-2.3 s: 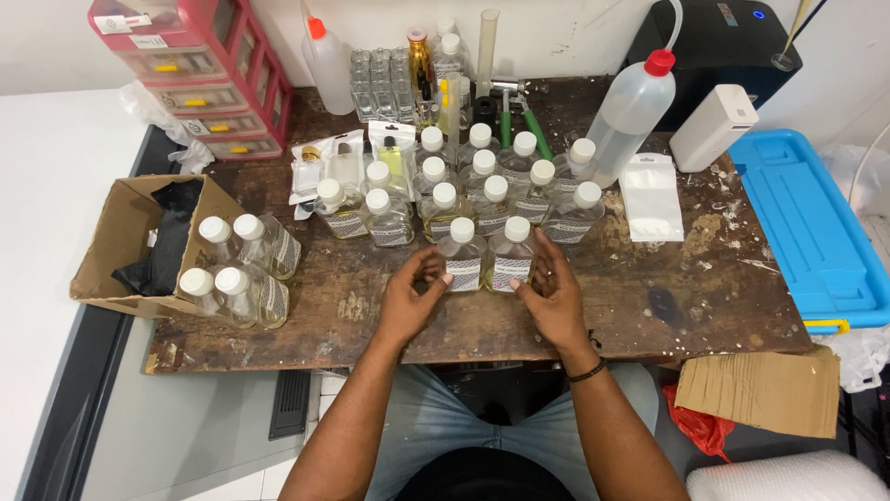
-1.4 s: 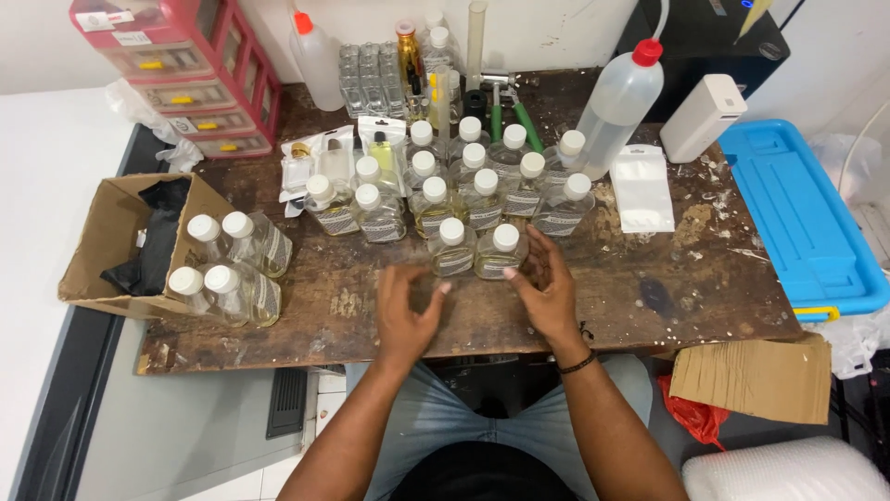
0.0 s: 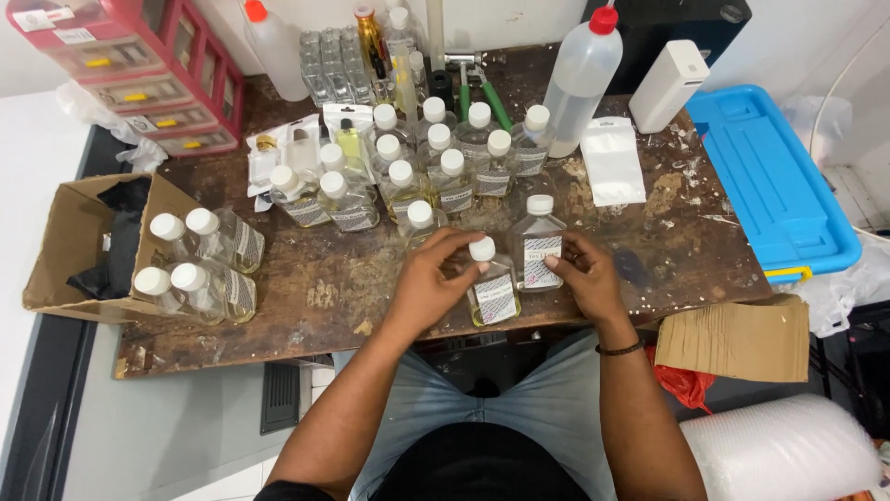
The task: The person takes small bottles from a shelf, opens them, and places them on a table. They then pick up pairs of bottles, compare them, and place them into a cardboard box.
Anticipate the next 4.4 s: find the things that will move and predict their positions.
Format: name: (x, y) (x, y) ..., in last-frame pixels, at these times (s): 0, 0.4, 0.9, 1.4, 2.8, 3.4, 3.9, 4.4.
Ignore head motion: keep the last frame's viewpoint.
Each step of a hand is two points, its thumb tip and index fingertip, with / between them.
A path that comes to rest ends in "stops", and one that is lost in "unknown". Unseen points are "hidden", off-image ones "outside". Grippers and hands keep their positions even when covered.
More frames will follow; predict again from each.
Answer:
white-capped One Direction perfume bottle: (491, 287) (480, 285) (475, 285) (467, 284) (435, 270) (377, 285) (333, 296) (287, 303)
white-capped Yes I Love perfume bottle: (540, 248) (527, 261) (526, 266) (521, 271) (502, 252) (456, 258) (418, 271) (380, 280)
left hand: (481, 272)/(483, 240) (472, 264)/(470, 235) (470, 264)/(469, 236) (463, 265)/(462, 236) (422, 236)/(417, 204) (364, 247)/(357, 215) (322, 258)/(320, 228) (280, 265)/(275, 235)
right hand: (544, 260)/(549, 234) (535, 275)/(540, 248) (534, 280)/(541, 256) (524, 285)/(533, 261) (509, 266)/(514, 234) (461, 275)/(466, 239) (419, 293)/(430, 259) (379, 301)/(389, 270)

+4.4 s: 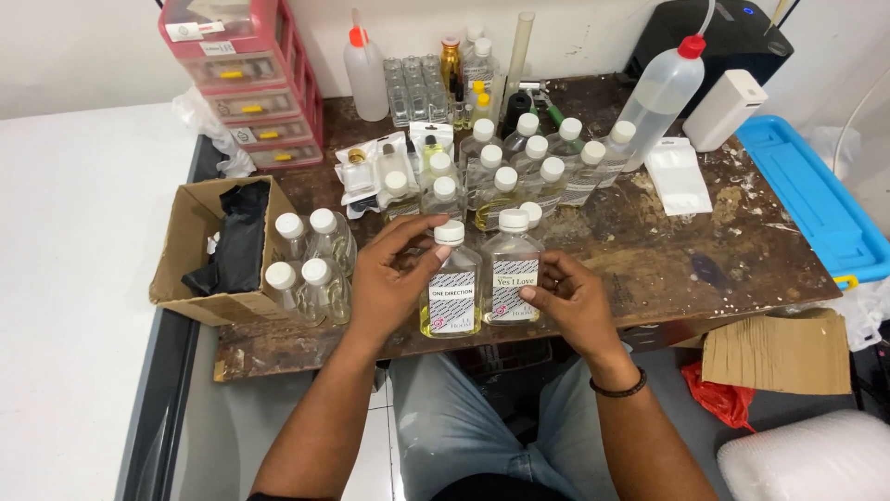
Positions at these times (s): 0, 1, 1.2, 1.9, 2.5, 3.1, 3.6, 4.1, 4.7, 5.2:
white-capped One Direction perfume bottle: (451, 285) (421, 290) (412, 277) (370, 299) (380, 304) (370, 274) (357, 247) (351, 241) stops
white-capped Yes I Love perfume bottle: (513, 271) (481, 270) (471, 258) (411, 270) (412, 264) (410, 262) (391, 250) (386, 236) stops
left hand: (446, 249)/(442, 221) (407, 259)/(402, 231) (397, 245)/(394, 216) (377, 294)/(368, 281) (404, 326)/(354, 308) (401, 292)/(370, 280) (408, 284)/(372, 256) (419, 293)/(382, 256) (415, 288)/(379, 257) (455, 212)/(450, 198)
right hand: (518, 289)/(524, 261) (485, 285)/(484, 257) (477, 272)/(473, 243) (424, 275)/(409, 242) (414, 293)/(414, 223) (426, 276)/(420, 222) (405, 266)/(412, 222) (398, 249)/(404, 211) (410, 264)/(413, 213) (513, 250)/(496, 221)

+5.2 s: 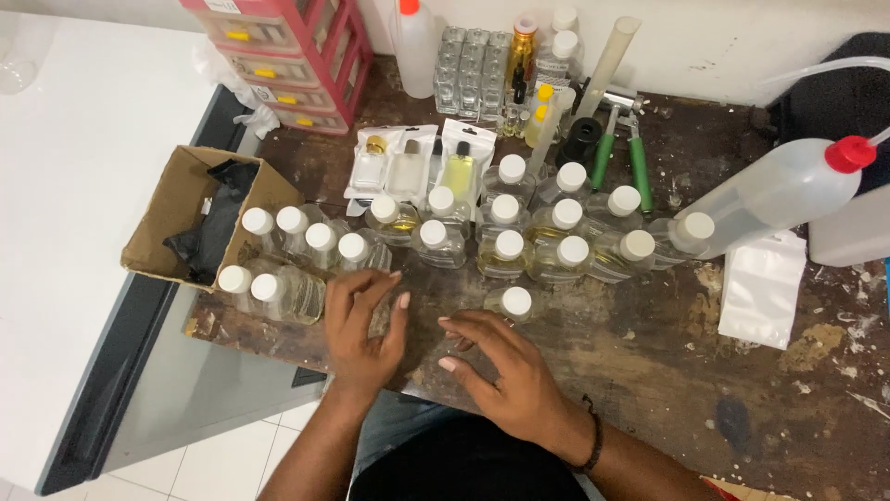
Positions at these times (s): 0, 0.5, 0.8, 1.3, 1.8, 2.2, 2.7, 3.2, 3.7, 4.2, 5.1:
white-capped Magic Flower perfume bottle: (394, 220) (396, 221) (401, 219) (394, 218) (408, 224) (433, 251) (431, 282) (428, 301) (414, 315) (360, 306) (382, 283)
white-capped Bare Rose perfume bottle: (439, 244) (439, 244) (428, 242) (435, 255) (506, 218) (531, 237) (528, 281) (525, 298) (514, 309) (420, 321) (412, 292)
left hand: (400, 292)/(396, 277) (381, 229)/(394, 198) (374, 222)/(391, 206) (369, 217)/(384, 195) (383, 189)/(398, 152) (419, 202)/(431, 171) (420, 225)/(436, 199) (425, 238)/(441, 208) (411, 256)/(427, 222) (363, 277)/(368, 242) (391, 270)/(377, 245)
right hand: (446, 362)/(441, 321) (456, 262)/(453, 237) (435, 248)/(426, 231) (446, 257)/(441, 216) (514, 187)/(519, 137) (538, 185)/(538, 142) (530, 220)/(528, 182) (528, 242)/(529, 199) (516, 254)/(519, 209) (436, 316)/(413, 266) (435, 275)/(402, 269)

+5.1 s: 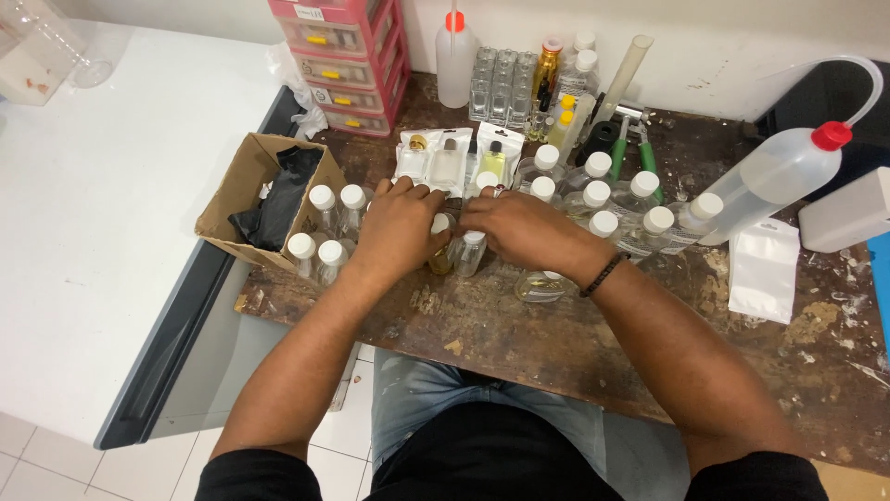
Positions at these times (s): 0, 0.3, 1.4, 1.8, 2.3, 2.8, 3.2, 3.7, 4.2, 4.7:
white-capped Magic Flower perfume bottle: (441, 246) (446, 246) (472, 242) (485, 240) stops
white-capped Bare Rose perfume bottle: (470, 252) (474, 251) (515, 248) stops
white-capped perfume bottle labelled Dream: hidden hidden (554, 229) (554, 233) (555, 231) (584, 181) (566, 208) (555, 218) (552, 199) (528, 225)
white-capped YSL Libre perfume bottle: (595, 231) (595, 231) (595, 231) (603, 237) (620, 235) (681, 190) (655, 214) (637, 222) (657, 196) (618, 222)
left hand: (449, 235)/(437, 213) (446, 236)/(435, 212) (533, 216)/(543, 195) (545, 232)/(557, 214) (544, 232)/(556, 209) (592, 141)/(601, 108) (580, 144)/(585, 132) (565, 158)/(572, 139) (566, 155)/(564, 128) (550, 211)/(524, 183)
right hand: (491, 236)/(460, 233) (494, 235)/(461, 231) (630, 239)/(619, 225) (603, 244)/(605, 217) (632, 230)/(637, 206) (697, 138)/(712, 117) (659, 147)/(664, 129) (633, 158)/(636, 140) (664, 158)/(666, 121) (627, 201)/(593, 176)

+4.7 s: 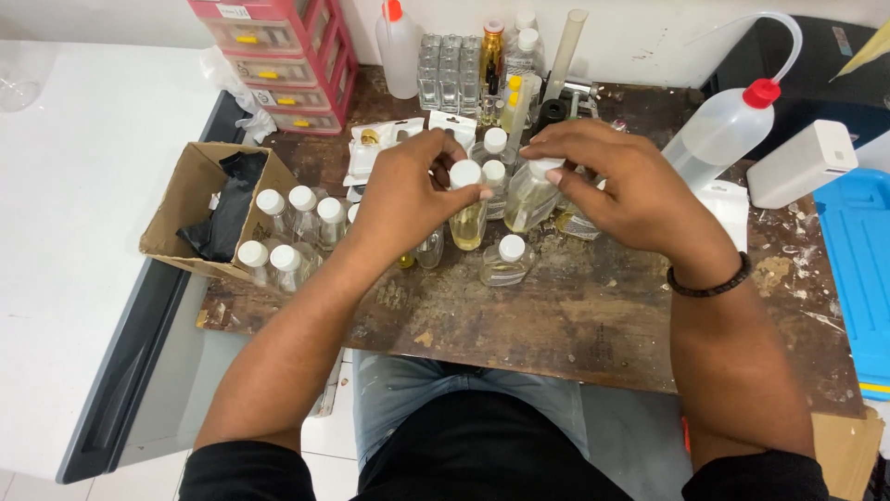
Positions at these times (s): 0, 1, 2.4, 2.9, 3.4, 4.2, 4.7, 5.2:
white-capped perfume bottle labelled Spirit: (508, 260) (508, 260) (515, 268) (557, 247) (553, 258) (353, 283) (336, 276) (335, 272)
white-capped perfume bottle labelled Dream: (467, 209) (457, 239) hidden hidden hidden (458, 232) stops
white-capped YSL Libre perfume bottle: (533, 196) (486, 233) (487, 246) stops
left hand: (489, 193)/(460, 167) (465, 231)/(448, 210) (484, 240)/(493, 218) (525, 250)/(534, 207) (534, 246)/(539, 209) (359, 299)/(327, 279) (347, 293)/(316, 282) (347, 290)/(311, 281)
right hand: (557, 175)/(523, 153) (490, 230)/(480, 211) (529, 266)/(517, 245) (573, 205)/(571, 180) (569, 185)/(562, 180) (354, 275)/(333, 258) (338, 271)/(319, 260) (389, 269)/(373, 251)

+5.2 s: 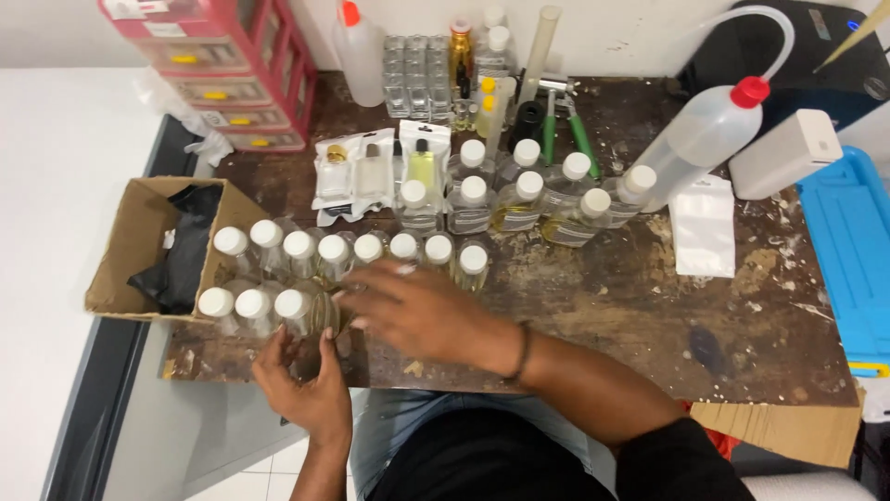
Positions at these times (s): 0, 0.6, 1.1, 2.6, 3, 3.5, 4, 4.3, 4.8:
white-capped Nagita Slavina perfume bottle: (517, 203) (517, 203) (528, 209) (530, 281) (499, 332) (508, 261) (509, 271) stops
white-capped Vanilla perfume bottle: (577, 218) (581, 217) (579, 235) (599, 285) (559, 325) (549, 281) (539, 276) stops
left hand: (322, 331)/(280, 329) (520, 244)/(518, 212) (538, 216)/(551, 196) (544, 243)/(542, 211) (517, 322)/(525, 283) (519, 269)/(509, 241) (518, 276)/(509, 246) (521, 278)/(507, 239) (570, 197)/(596, 142)
right hand: (365, 313)/(345, 297) (589, 208)/(603, 178) (585, 259)/(599, 219) (623, 280)/(640, 216) (570, 340)/(562, 268) (582, 287)/(559, 276) (564, 274)/(542, 281) (591, 267)/(549, 251) (646, 203)/(668, 154)

